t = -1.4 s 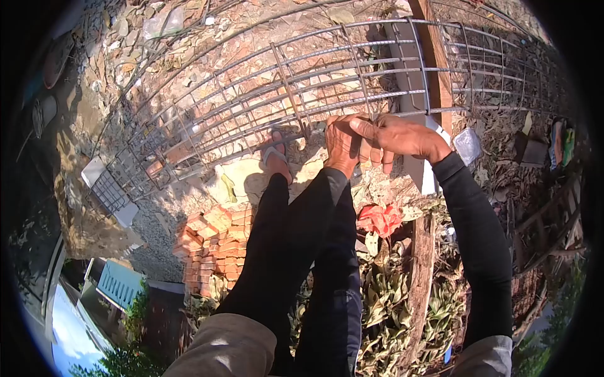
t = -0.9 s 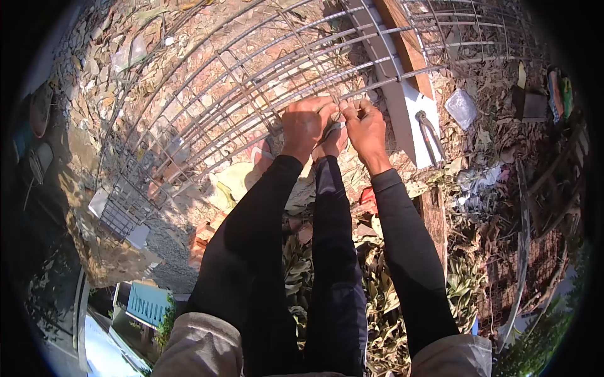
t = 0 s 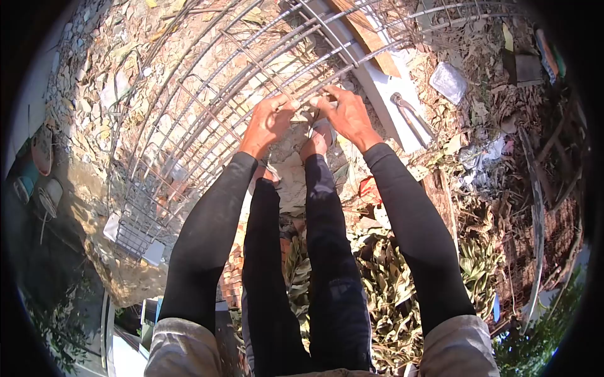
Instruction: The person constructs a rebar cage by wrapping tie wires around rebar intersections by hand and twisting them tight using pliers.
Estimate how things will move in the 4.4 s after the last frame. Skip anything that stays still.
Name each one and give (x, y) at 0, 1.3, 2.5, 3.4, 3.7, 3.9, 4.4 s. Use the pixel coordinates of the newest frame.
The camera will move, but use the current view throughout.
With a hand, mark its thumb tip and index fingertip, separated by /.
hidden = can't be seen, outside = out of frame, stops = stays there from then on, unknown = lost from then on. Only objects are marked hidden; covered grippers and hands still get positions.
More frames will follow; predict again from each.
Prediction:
long-handled metal pliers: (411, 117) (328, 136) (328, 123) (331, 129) (330, 126) (330, 134) (329, 123)
right hand: (322, 97)/(327, 92) (332, 153)/(326, 137) (342, 140)/(354, 124) (348, 159)/(352, 121) (348, 156)/(359, 134) (343, 161)/(335, 159) (350, 143)/(364, 126)

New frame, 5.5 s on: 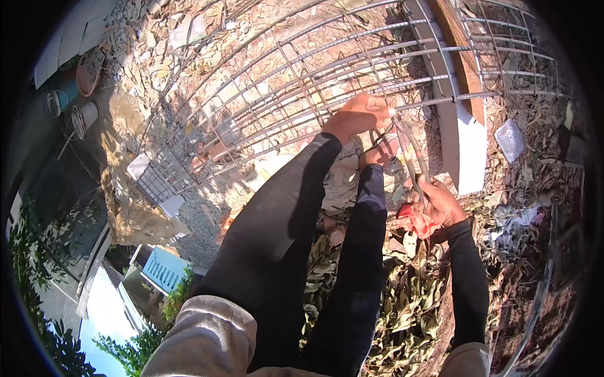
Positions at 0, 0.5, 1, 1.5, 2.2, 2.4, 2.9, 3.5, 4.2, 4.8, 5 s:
long-handled metal pliers: (409, 153) (399, 170) (413, 192) (404, 204) (478, 153) stops
thin tie wire: hidden hidden hidden hidden (406, 200) (402, 231) (464, 217) (460, 202) (479, 227) (531, 185) (527, 186)
left hand: (392, 113)/(388, 118) (399, 138)/(377, 120) (428, 207)/(432, 191) (429, 175)/(426, 148) (387, 204)/(392, 201) (388, 240)/(391, 233) (498, 121)/(507, 69) (529, 69)/(528, 64) unknown
right hand: (418, 177)/(407, 184) (405, 190)/(399, 203) (421, 215)/(426, 194) (440, 215)/(425, 197) (442, 191)/(452, 170) (441, 219)/(428, 203) (481, 216)/(465, 204) (470, 217)/(455, 209) (485, 230)/(474, 220) (538, 196)/(532, 196) (538, 195)/(536, 188)

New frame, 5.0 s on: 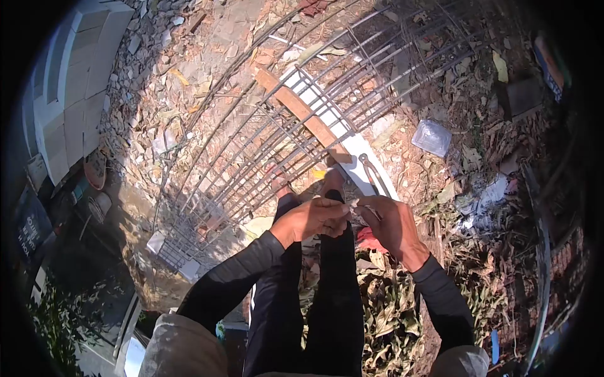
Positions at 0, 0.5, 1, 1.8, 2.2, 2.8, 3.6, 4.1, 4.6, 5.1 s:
thin tie wire: (354, 207) (335, 111) (324, 94) (336, 102) (333, 99) (331, 95) (331, 109) (331, 107) (328, 104) (325, 100)
left hand: (346, 205)/(349, 217) (321, 118)/(320, 114) (319, 101)/(323, 104) (328, 91)/(331, 97) (327, 91)/(329, 101) (330, 93)/(325, 107) (329, 100)/(326, 108) (331, 98)/(328, 110) (331, 100)/(327, 98) (338, 101)/(331, 106)
right hand: (365, 211)/(363, 205) (346, 110)/(351, 108) (326, 85)/(331, 81) (336, 102)/(340, 107) (335, 100)/(343, 104) (333, 95)/(338, 94) (330, 129)/(337, 117) (322, 127)/(329, 114) (335, 132)/(339, 117) (306, 97)/(308, 93)

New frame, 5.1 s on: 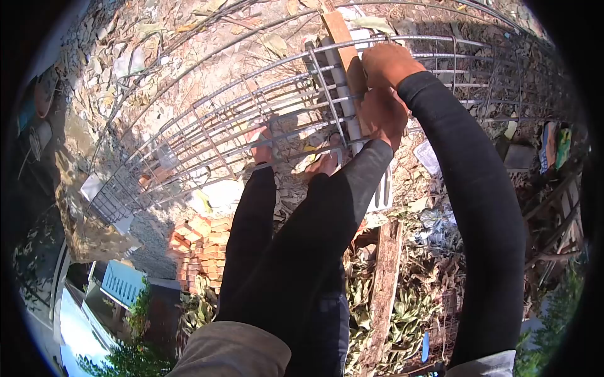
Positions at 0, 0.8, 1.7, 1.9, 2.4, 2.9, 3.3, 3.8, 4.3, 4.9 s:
long-handled metal pliers: (383, 187) (383, 187) (383, 187) (383, 187) (383, 187) (383, 187) (391, 181) (448, 113) (425, 106) (418, 97)
thin tie wire: (389, 87) (400, 89) (400, 89) (401, 91) (401, 88) (396, 94) (396, 92) (399, 88) (402, 97) (400, 91)
left hand: (400, 95)/(388, 95) (394, 95)/(394, 91) (392, 93)/(394, 85) (392, 93)/(394, 86) (392, 95)/(394, 88) (392, 95)/(393, 88) (393, 95)/(391, 86) (392, 97)/(391, 85) (391, 96)/(391, 32) (394, 89)/(391, 32)
right hand: (375, 74)/(374, 69) (400, 42)/(397, 68) (415, 104)/(406, 91) (418, 103)/(410, 91) (407, 97)/(408, 90) (425, 161)/(428, 161) (382, 203)/(395, 194) (480, 152)/(467, 113) (466, 134)/(446, 96) (467, 121)/(445, 91)

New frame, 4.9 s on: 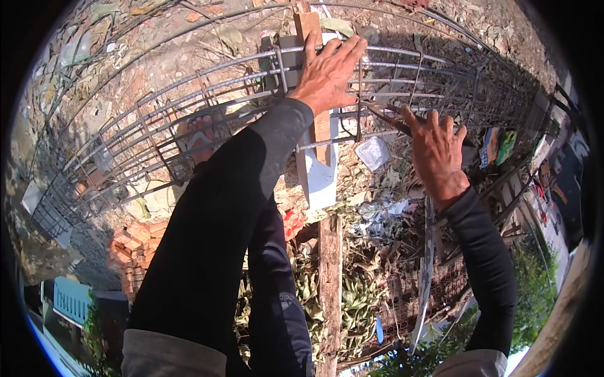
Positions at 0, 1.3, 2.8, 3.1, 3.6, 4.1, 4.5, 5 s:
long-handled metal pliers: (392, 117) (376, 126) (386, 119) (387, 105) (395, 118) (388, 127) (392, 113) (371, 161)
left hand: (353, 96)/(365, 42) (354, 95)/(364, 40) (261, 225)/(245, 185) (259, 260)/(248, 237) (260, 253)/(251, 235) (257, 251)/(248, 234) (253, 248)/(245, 233) (345, 145)/(334, 123)
right hand: (425, 135)/(408, 105) (385, 148)/(392, 153) (399, 152)/(395, 144) (411, 131)/(425, 113) (413, 140)/(422, 112) (393, 155)/(401, 160) (416, 133)/(424, 117) (373, 180)/(355, 181)

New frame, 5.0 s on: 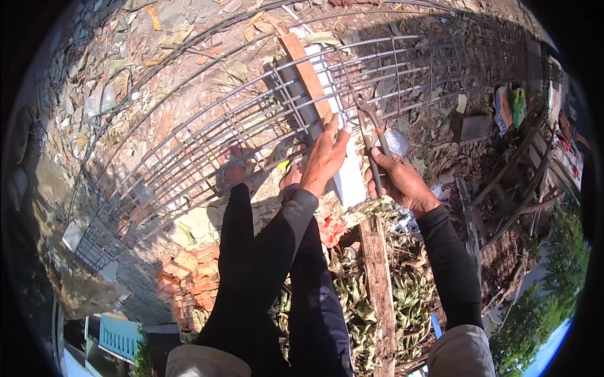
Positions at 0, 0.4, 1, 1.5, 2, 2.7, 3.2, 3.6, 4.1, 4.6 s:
long-handled metal pliers: (371, 135) (361, 171) (346, 168) stops
thin tie wire: hidden hidden (309, 196) (310, 173) (310, 174) (295, 99) (294, 103) (298, 110) (297, 104) (293, 113)
left hand: (345, 128)/(335, 115) (260, 199)/(271, 203) (310, 207)/(312, 205) (291, 181)/(288, 172) (297, 179)/(301, 176) (291, 103)/(290, 109) (291, 110)/(290, 114) (294, 106)/(292, 110) (294, 104)/(290, 110) (293, 101)/(285, 109)
right hand: (376, 149)/(364, 157) (362, 197)/(362, 182) (314, 198)/(305, 202) (332, 172)/(327, 179) (320, 180)/(315, 171) (302, 87)/(306, 82) (293, 100)/(301, 98) (303, 112)/(301, 114) (303, 111)/(311, 108) (293, 136)/(291, 128)

